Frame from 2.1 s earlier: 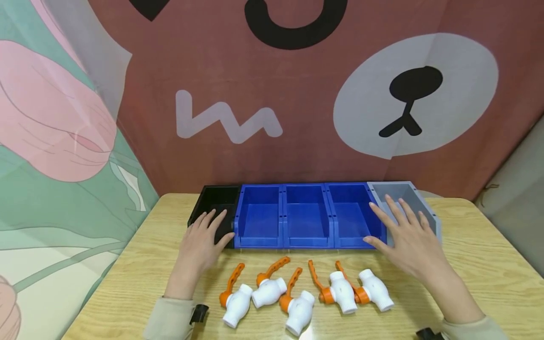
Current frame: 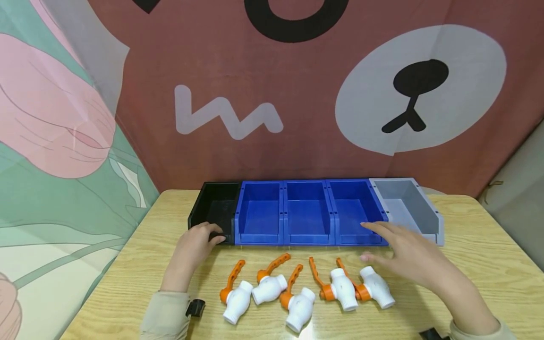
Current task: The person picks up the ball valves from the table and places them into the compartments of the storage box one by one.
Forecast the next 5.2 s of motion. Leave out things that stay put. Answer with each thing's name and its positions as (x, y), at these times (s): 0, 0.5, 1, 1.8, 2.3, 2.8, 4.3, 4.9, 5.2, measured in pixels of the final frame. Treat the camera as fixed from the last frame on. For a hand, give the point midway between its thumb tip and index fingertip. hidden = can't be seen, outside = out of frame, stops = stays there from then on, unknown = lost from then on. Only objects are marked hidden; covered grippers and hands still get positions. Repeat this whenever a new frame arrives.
white ball valve with orange handle: (375, 287) (375, 287) (375, 287) (375, 287) (375, 287) (375, 289) (386, 286) (408, 279) (421, 273)
right hand: (362, 240) (359, 251) (357, 257) (358, 277) (360, 288) (366, 297) (382, 298) (404, 290) (416, 282)

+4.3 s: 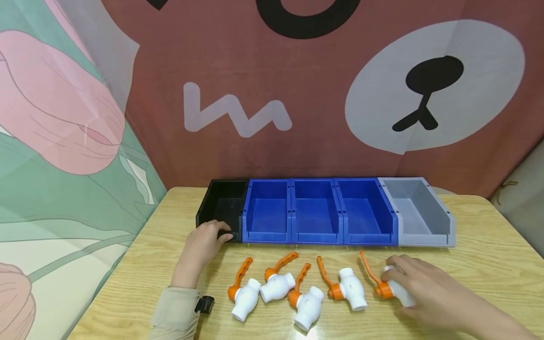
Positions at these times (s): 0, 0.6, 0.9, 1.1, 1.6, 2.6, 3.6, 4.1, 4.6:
white ball valve with orange handle: (396, 287) (418, 280) (432, 274) (438, 266) (443, 251) (432, 227) (416, 214) (410, 214) (407, 217)
right hand: (391, 299) (414, 291) (427, 283) (431, 277) (438, 260) (427, 235) (411, 221) (406, 221) (404, 221)

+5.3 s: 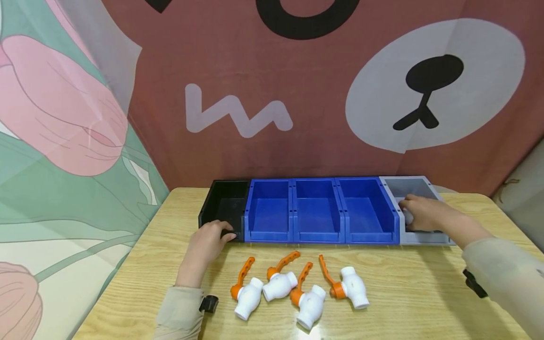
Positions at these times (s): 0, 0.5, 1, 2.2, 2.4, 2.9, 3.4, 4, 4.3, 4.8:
right hand: (405, 219) (407, 218) (413, 217) (398, 233) (391, 237) (377, 252) (367, 264) (353, 282) (349, 291) (342, 297)

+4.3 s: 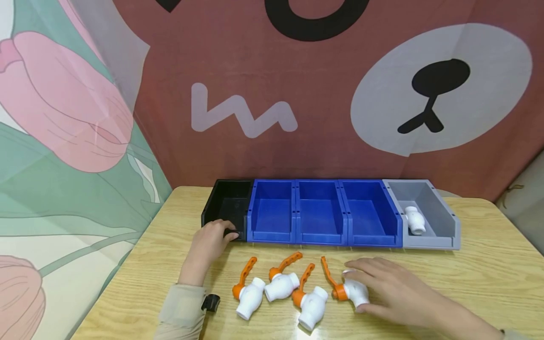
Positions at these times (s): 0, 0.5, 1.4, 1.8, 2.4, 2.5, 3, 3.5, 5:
white ball valve with orange handle: (354, 291) (355, 291) (354, 292) (354, 291) (361, 284) (361, 282) (368, 271) (378, 256) (375, 214)
right hand: (351, 293) (345, 299) (344, 299) (346, 297) (355, 291) (356, 290) (365, 277) (373, 263) (369, 223)

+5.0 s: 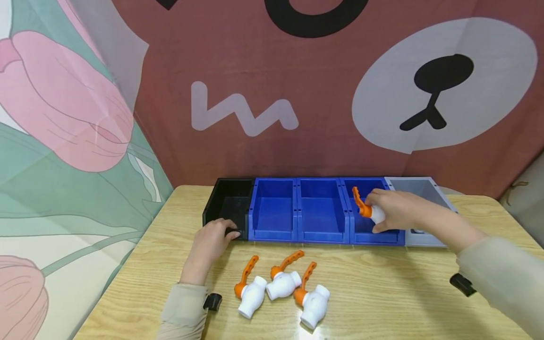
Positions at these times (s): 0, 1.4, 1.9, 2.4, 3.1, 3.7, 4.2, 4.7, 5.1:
white ball valve with orange handle: (377, 212) (365, 217) stops
right hand: (371, 222) (365, 223) (364, 223) (364, 224) (362, 221) (363, 229) (358, 243) (344, 255) (335, 264)

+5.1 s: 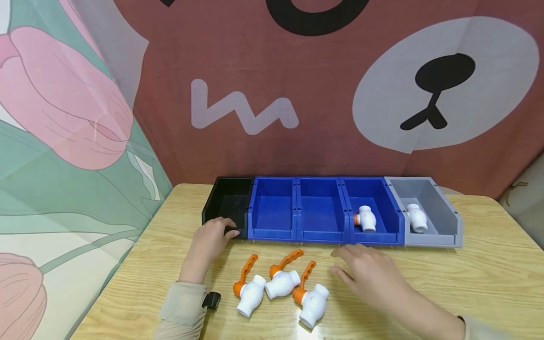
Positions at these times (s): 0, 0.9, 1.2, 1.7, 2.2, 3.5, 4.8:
white ball valve with orange handle: (313, 304) (313, 304) (313, 304) (311, 307) (315, 305) (322, 275) (328, 238)
right hand: (334, 264) (311, 305) (307, 309) (307, 315) (313, 312) (321, 280) (328, 242)

